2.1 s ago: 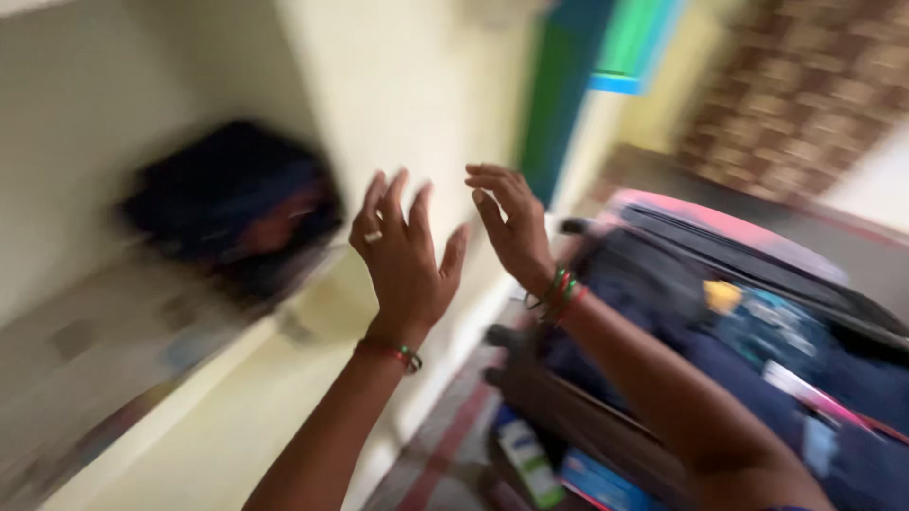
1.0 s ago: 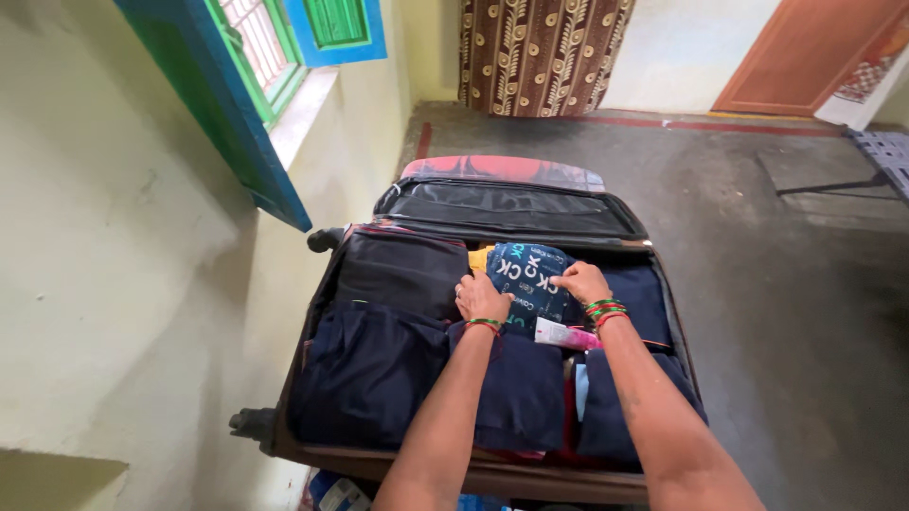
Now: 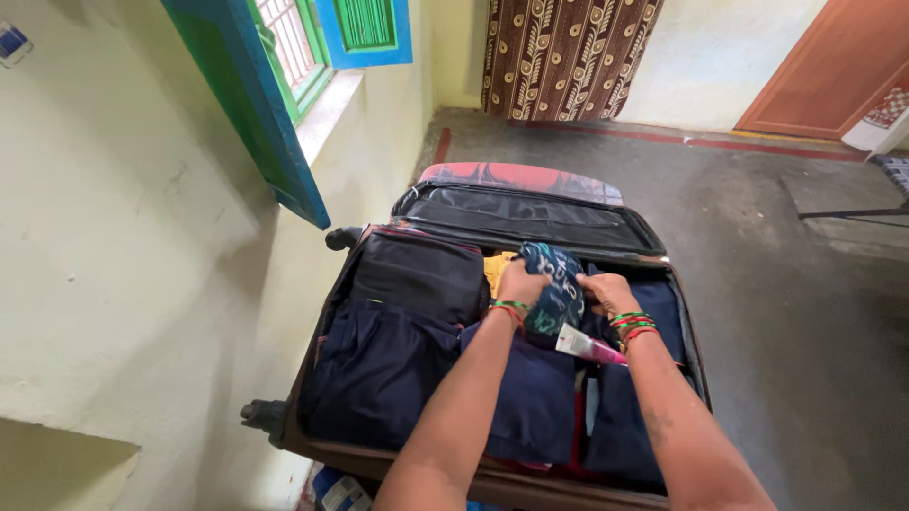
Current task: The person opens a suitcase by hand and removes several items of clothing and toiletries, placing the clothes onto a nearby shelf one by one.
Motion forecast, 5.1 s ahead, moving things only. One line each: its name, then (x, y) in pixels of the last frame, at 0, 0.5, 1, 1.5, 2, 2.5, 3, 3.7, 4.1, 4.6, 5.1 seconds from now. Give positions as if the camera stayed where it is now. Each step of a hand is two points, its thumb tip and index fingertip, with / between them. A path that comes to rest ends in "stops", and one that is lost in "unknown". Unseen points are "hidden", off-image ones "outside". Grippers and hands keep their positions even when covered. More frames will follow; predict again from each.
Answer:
teal CK-print garment: (551, 290) (549, 271) (574, 257) (522, 259) outside outside outside outside outside outside outside
left hand: (549, 278)/(539, 267) (530, 243)/(528, 246) (560, 230)/(554, 232) (482, 261)/(529, 244) outside outside outside outside outside outside outside
right hand: (575, 275)/(579, 286) (570, 272)/(573, 314) (610, 251)/(574, 274) (546, 230)/(537, 235) outside outside outside outside outside outside outside

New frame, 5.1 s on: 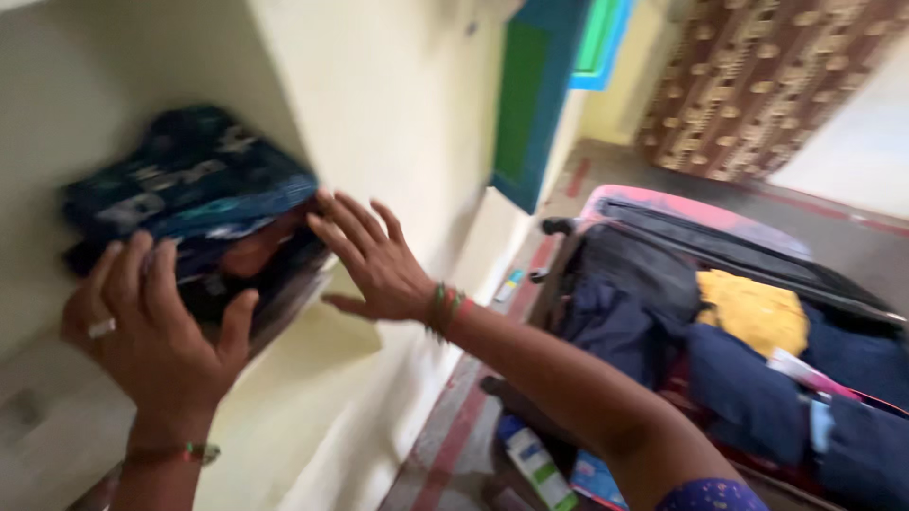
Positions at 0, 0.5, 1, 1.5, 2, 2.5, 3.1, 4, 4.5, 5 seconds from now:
plain navy folded garment: (746, 395) (746, 395) (721, 395) (726, 396) (700, 349) (414, 333) (162, 182) (193, 185) stops
yellow folded garment: (753, 312) (753, 312) (753, 312) (753, 312) (753, 312) (753, 312) (753, 312) (753, 312) (753, 312) (713, 321)
left hand: (257, 287)/(173, 246) (654, 310)/(651, 307) (691, 361)/(666, 341) (731, 357)/(720, 334) (686, 307)/(674, 276) (363, 320)/(348, 289) (67, 226)/(44, 208) (122, 205)/(70, 185) (629, 304)/(631, 304) (688, 329)/(676, 298)
right hand: (323, 299)/(314, 215) (752, 296)/(768, 295) (746, 357)/(751, 363) (726, 376)/(722, 344) (742, 336)/(693, 334) (462, 304)/(437, 308) (189, 163)/(162, 117) (346, 286)/(335, 260) (740, 314)/(749, 320) (726, 321)/(739, 321)

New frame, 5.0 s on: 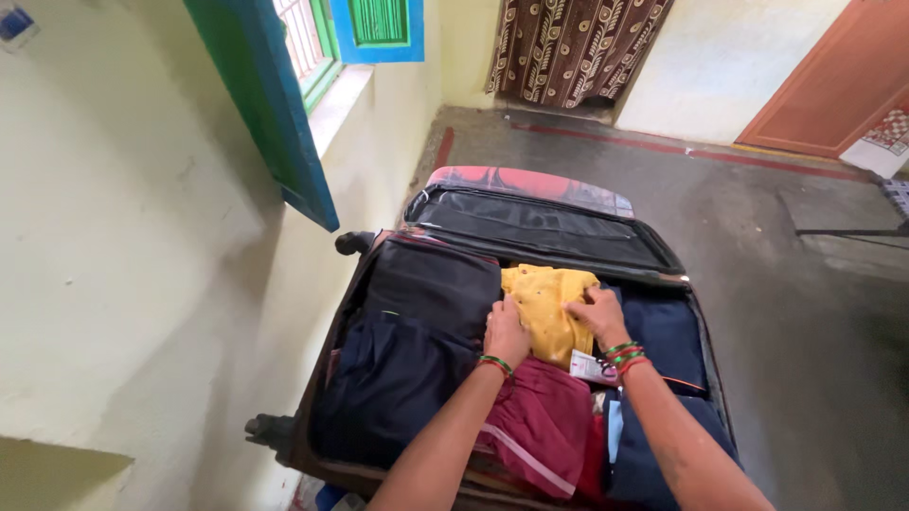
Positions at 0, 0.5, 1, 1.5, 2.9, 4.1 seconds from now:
yellow folded garment: (548, 309) (546, 305) (599, 296) (586, 289) outside hidden
left hand: (526, 323)/(511, 292) (530, 328)/(505, 295) (593, 338)/(602, 313) (573, 295)/(556, 264) outside (519, 321)/(517, 310)
right hand: (564, 304)/(578, 300) (558, 308)/(590, 289) (610, 309)/(598, 306) (617, 297)/(604, 288) outside (574, 292)/(586, 293)

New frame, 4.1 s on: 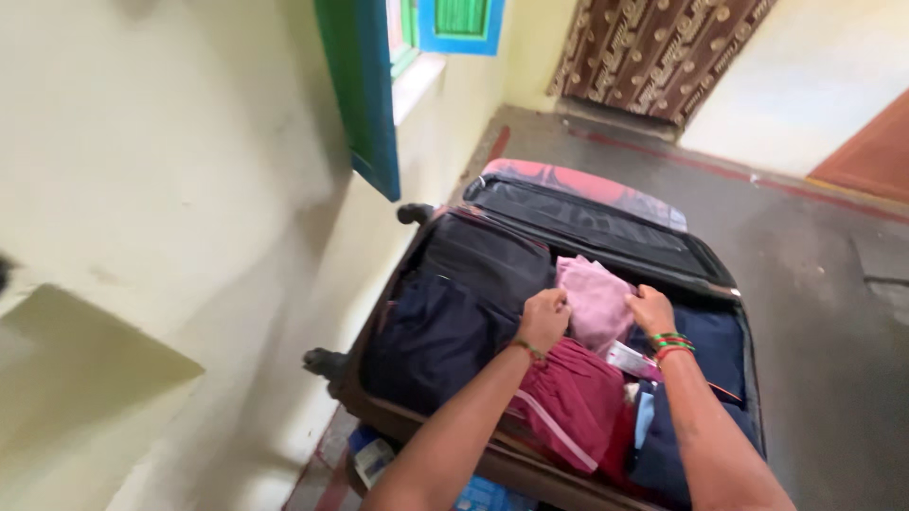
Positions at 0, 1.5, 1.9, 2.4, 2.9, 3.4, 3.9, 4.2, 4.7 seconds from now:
light pink folded garment: (594, 299) (615, 286) (573, 289) (280, 307) outside outside hidden hidden hidden
navy garment with orange piping: (706, 348) (706, 348) (706, 348) (706, 348) (706, 348) (706, 348) (706, 348) (706, 348) (681, 340)
left hand: (566, 307)/(564, 297) (585, 276)/(575, 260) (551, 281)/(546, 257) (229, 326)/(221, 280) outside outside (355, 346)/(346, 321) (568, 324)/(571, 316) (647, 344)/(631, 339)
right hand: (622, 290)/(633, 294) (642, 281)/(635, 266) (619, 253)/(573, 265) (367, 305)/(337, 299) outside outside (443, 282)/(443, 255) (663, 312)/(678, 313) (679, 354)/(711, 351)

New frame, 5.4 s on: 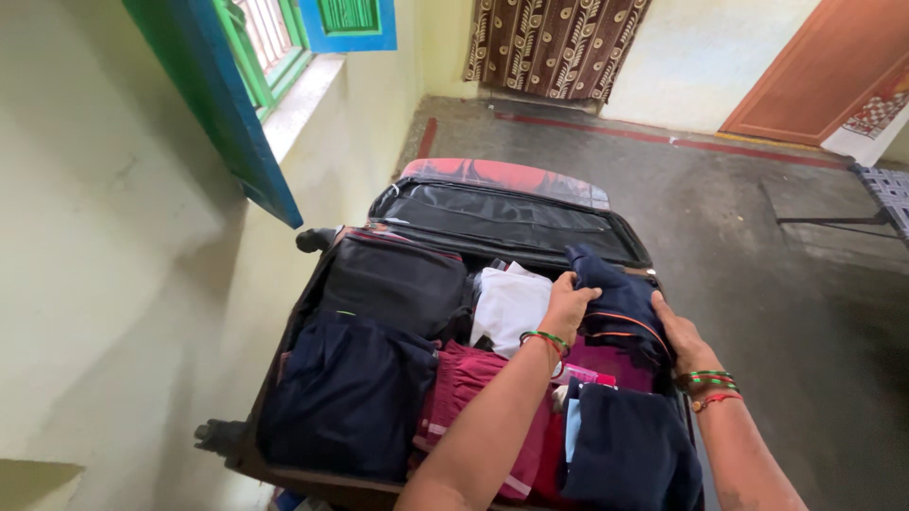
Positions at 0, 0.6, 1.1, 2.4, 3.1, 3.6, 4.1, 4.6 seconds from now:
navy garment with orange piping: (619, 305) (478, 343) outside hidden hidden hidden hidden outside
white folded garment: (511, 307) (511, 307) (511, 307) (511, 307) (522, 306) (534, 307) (525, 259) (10, 232)
left hand: (600, 290)/(593, 277) (444, 318)/(446, 268) outside (312, 289)/(323, 285) (498, 310)/(484, 301) (509, 312)/(496, 293) (490, 253)/(493, 242) (6, 239)/outside
right hand: (654, 294)/(640, 315) (540, 269)/(518, 253) outside (412, 212)/(409, 200) (550, 302)/(552, 308) (552, 313)/(548, 304) (553, 226)/(534, 227) (128, 188)/(98, 147)

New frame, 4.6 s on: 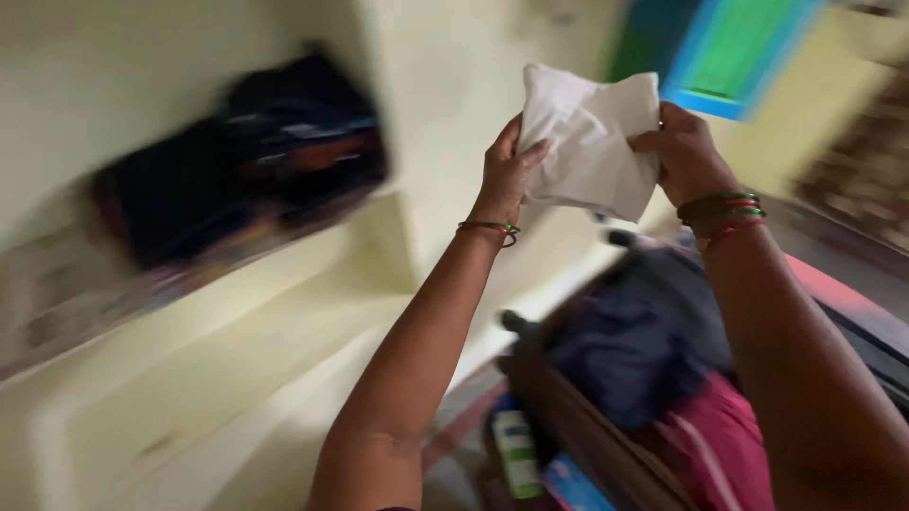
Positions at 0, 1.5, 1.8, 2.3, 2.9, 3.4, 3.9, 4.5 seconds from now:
white folded garment: (589, 142) hidden hidden hidden hidden hidden (108, 218) (108, 218)
dark grey folded garment: (668, 291) (668, 291) (668, 291) (680, 297) (718, 305) (786, 259) (472, 200) (55, 129)
left hand: (543, 145)/(534, 113) (608, 251)/(604, 245) (628, 273)/(613, 268) (647, 277)/(624, 255) (706, 285)/(703, 274) (715, 255)/(721, 236) (448, 207)/(437, 180) outside
right hand: (628, 142)/(620, 114) (745, 269)/(743, 274) (728, 322)/(727, 325) (695, 327)/(696, 331) (709, 326)/(754, 317) (801, 252)/(802, 238) (532, 183)/(522, 156) (139, 87)/(145, 72)

